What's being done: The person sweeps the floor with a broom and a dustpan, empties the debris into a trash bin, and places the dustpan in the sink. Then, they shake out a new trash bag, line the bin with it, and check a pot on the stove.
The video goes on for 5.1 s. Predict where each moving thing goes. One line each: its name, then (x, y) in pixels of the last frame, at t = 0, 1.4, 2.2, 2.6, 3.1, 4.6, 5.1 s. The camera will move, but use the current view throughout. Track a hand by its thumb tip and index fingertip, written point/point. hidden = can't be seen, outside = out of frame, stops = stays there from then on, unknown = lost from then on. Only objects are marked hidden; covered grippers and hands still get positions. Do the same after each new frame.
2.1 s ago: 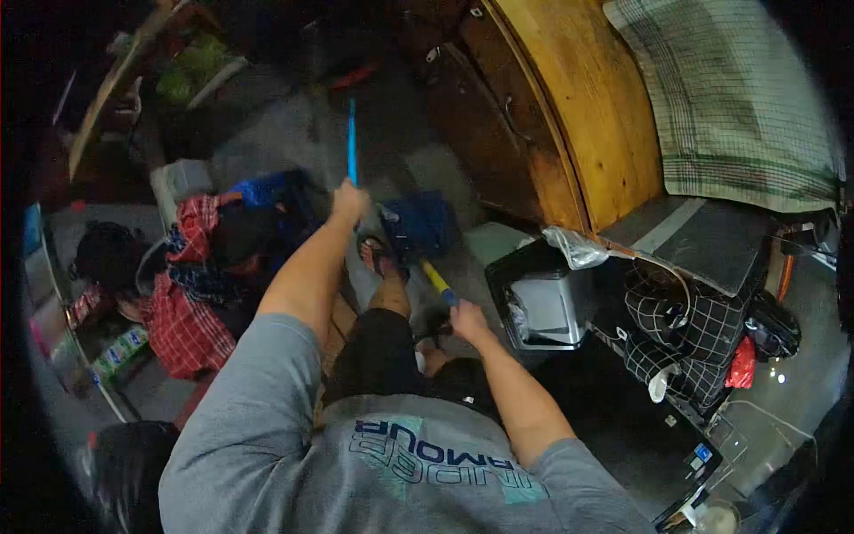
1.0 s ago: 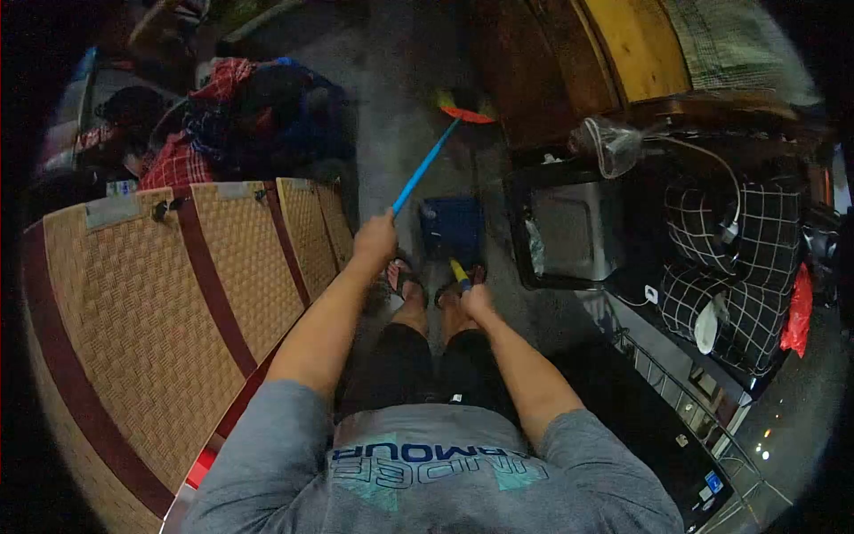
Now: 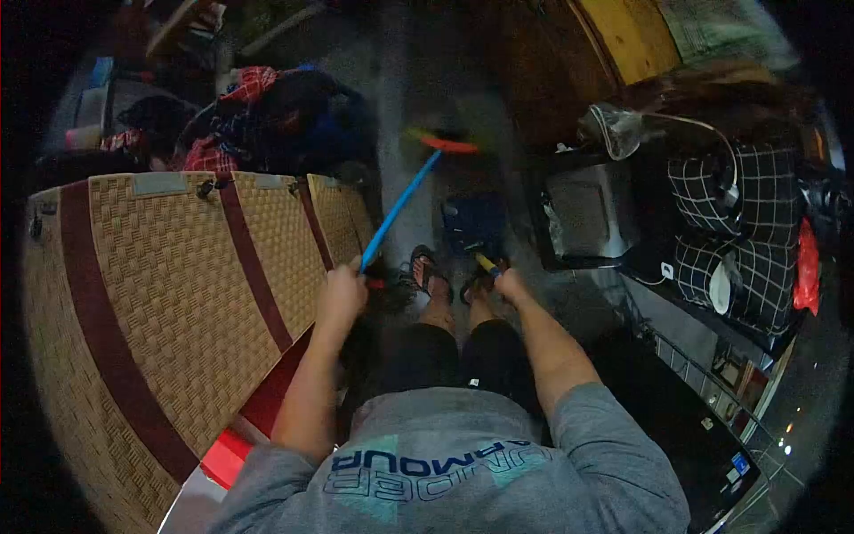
broom with blue handle and orange head: (403, 202) (471, 380) (452, 372) (515, 349) (516, 400) (503, 401) (493, 421)
blue dustpan with yellow handle: (474, 227) (499, 293) (496, 322) (524, 352) (529, 375) (521, 397) (510, 395)
left hand: (361, 276)/(360, 268) (435, 459)/(433, 436) (403, 427)/(405, 403) (442, 384)/(457, 364) (447, 432)/(466, 419) (436, 436)/(450, 420) (431, 456)/(438, 438)
right hand: (498, 276)/(505, 279) (529, 342)/(530, 337) (490, 359)/(496, 359) (506, 395)/(504, 398) (509, 406)/(507, 406) (494, 423)/(496, 420) (486, 415)/(487, 414)

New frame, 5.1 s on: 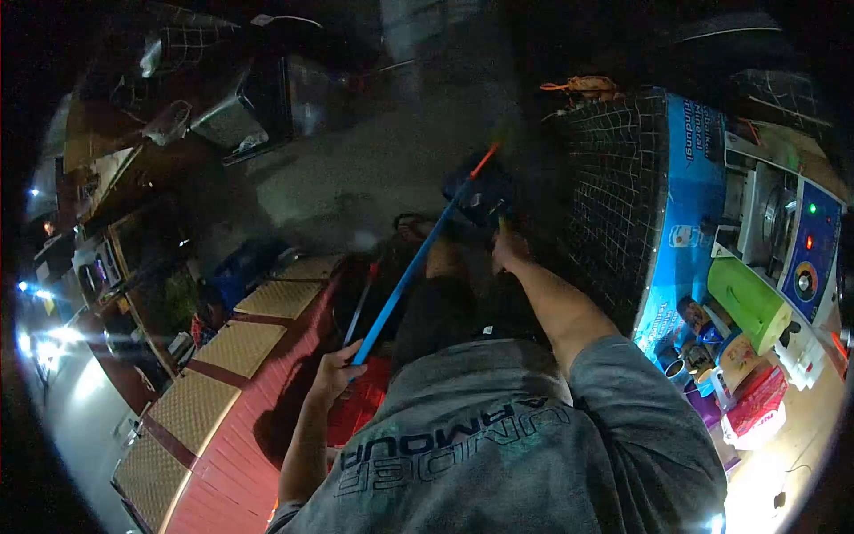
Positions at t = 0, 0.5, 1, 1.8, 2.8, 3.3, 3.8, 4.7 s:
broom with blue handle and orange head: (418, 259) (417, 265) (372, 216) (382, 234) (382, 129) (501, 171) (469, 222) (491, 170)
blue dustpan with yellow handle: (482, 198) (487, 200) (484, 189) (483, 178) (476, 181) (467, 223) (465, 267) (467, 228)
left hand: (366, 366)/(363, 342) (377, 349)/(376, 324) (351, 312)/(342, 292) (369, 335)/(362, 318) (313, 206)/(323, 177) (406, 168)/(430, 157) (386, 200)/(407, 193) (390, 128)/(416, 119)
right hand: (491, 241)/(504, 236) (497, 250)/(504, 236) (498, 245)/(503, 245) (513, 221)/(515, 213) (477, 238)/(478, 239) (436, 282)/(441, 289) (426, 296)/(423, 303) (417, 246)/(416, 254)

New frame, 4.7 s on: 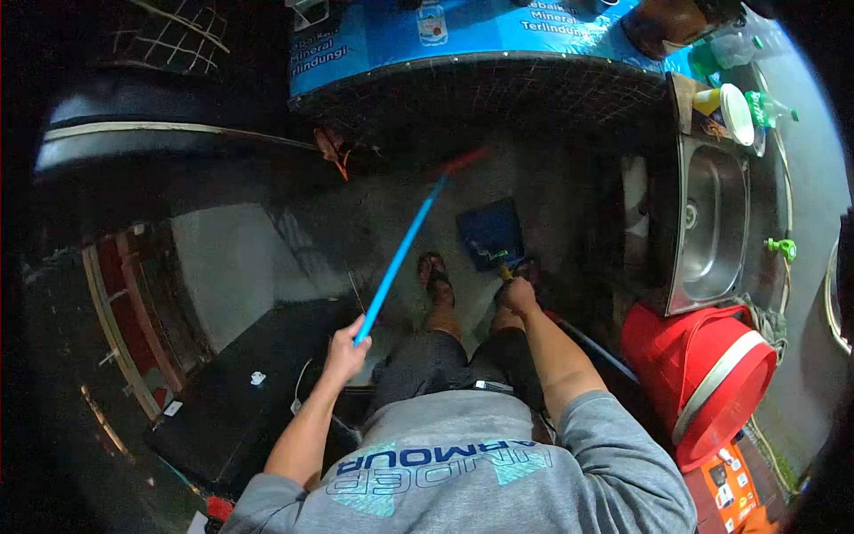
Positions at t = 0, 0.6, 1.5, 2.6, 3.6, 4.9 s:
broom with blue handle and orange head: (406, 246) (423, 267) (502, 275) (523, 220) (526, 217) (481, 308)
blue dustpan with yellow handle: (491, 238) (494, 242) (521, 273) (526, 266) (539, 297) (527, 309)
left hand: (367, 338)/(362, 315) (363, 354)/(362, 331) (401, 341)/(420, 317) (456, 227)/(460, 217) (453, 243)/(454, 229) (390, 346)/(397, 325)
right hand: (506, 289)/(515, 289) (500, 292)/(510, 291) (520, 328)/(539, 313) (514, 333)/(514, 330) (507, 340)/(509, 344) (497, 342)/(489, 348)

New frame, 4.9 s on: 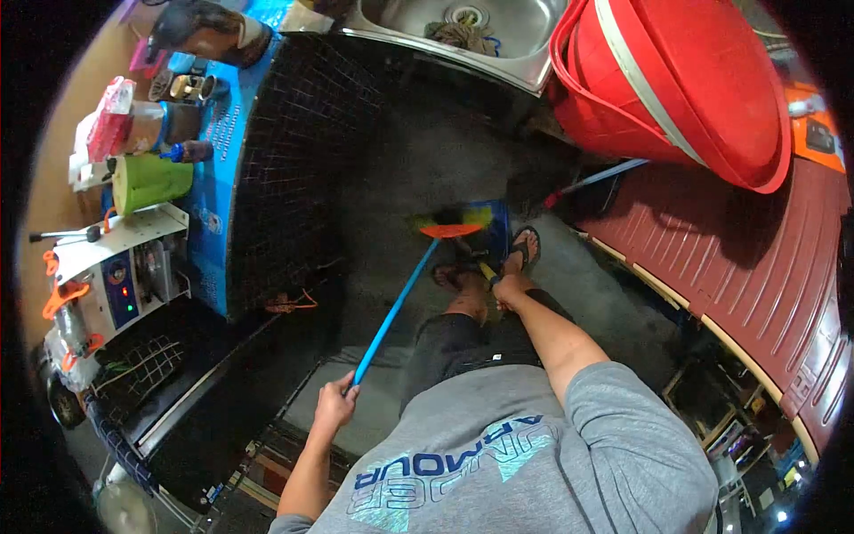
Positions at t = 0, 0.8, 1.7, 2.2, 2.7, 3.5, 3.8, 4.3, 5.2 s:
broom with blue handle and orange head: (398, 303) (422, 256) (373, 153) (350, 202) (347, 142) (544, 185) (565, 196) (565, 182) (565, 182)
blue dustpan with yellow handle: (484, 240) (487, 198) (490, 188) (471, 176) (505, 177) (563, 314) (579, 355) (604, 455) (594, 433)
left hand: (355, 389)/(351, 372) (411, 327)/(406, 315) (367, 185)/(362, 186) (304, 239)/(301, 240) (256, 161)/(270, 145) (584, 141)/(580, 136) (617, 180)/(622, 176) (546, 472)/(532, 463) (547, 426)/(547, 415)
right hand: (494, 288)/(496, 297) (516, 252)/(521, 240) (547, 248)/(549, 252) (514, 232)/(518, 241) (532, 283)/(531, 285) (499, 407)/(503, 401) (508, 436)/(509, 428) (533, 482)/(529, 472) (492, 434)/(483, 422)

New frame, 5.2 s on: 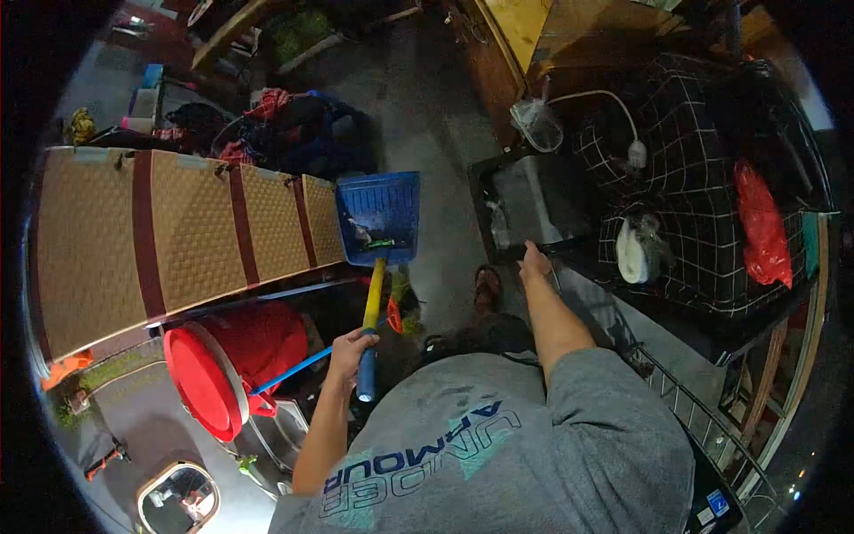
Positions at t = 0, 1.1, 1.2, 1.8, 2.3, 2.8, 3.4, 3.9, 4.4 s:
blue dustpan with yellow handle: (379, 230) (327, 290) (341, 277) (505, 260) (525, 278) (524, 271) (542, 246) (512, 219) (498, 243)
gray and black trash bin lid: (531, 203) (506, 267) (512, 293) (576, 361) (580, 350) (579, 350) (578, 342) stops
left hand: (376, 338)/(378, 334) (327, 406)/(328, 391) (332, 402)/(332, 385) (415, 365)/(409, 342) (410, 373)/(416, 353) (416, 368)/(421, 342) (419, 373)/(426, 346) (413, 375)/(410, 350) (414, 378)/(412, 348)
right hand: (531, 239)/(530, 252) (503, 336)/(505, 334) (510, 362)/(513, 357) (554, 412)/(551, 405) (571, 410)/(570, 404) (572, 410)/(569, 405) (572, 398)/(570, 392) stops

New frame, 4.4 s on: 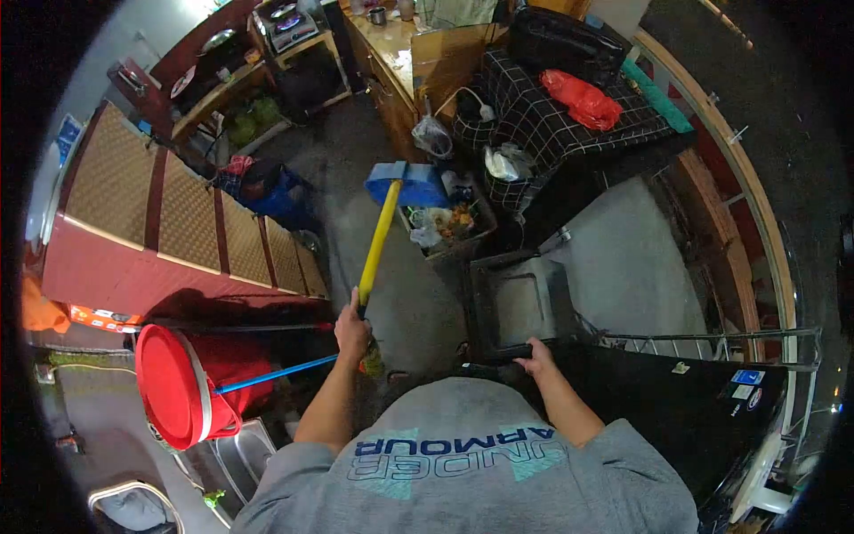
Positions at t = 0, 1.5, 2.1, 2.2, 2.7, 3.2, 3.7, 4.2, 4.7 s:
blue dustpan with yellow handle: (403, 187) (337, 260) (354, 249) (358, 249) (353, 246) (350, 245) (348, 237) (365, 247) (365, 247)
gray and black trash bin lid: (520, 306) (550, 301) (547, 317) (541, 310) (525, 331) (523, 327) (521, 306) (563, 303) (610, 290)
left hand: (359, 325)/(353, 290) (338, 339)/(337, 336) (328, 249)/(330, 251) (333, 244)/(333, 249) (336, 227)/(336, 227) (343, 227)/(345, 228) (336, 235)/(336, 237) (365, 314)/(364, 304) (379, 306)/(379, 305)
right hand: (527, 338)/(524, 340) (552, 329)/(546, 332) (541, 343)/(539, 352) (536, 344)/(533, 352) (518, 359)/(507, 378) (509, 339)/(500, 358) (517, 329)/(506, 345) (553, 344)/(553, 341) (584, 341)/(593, 335)

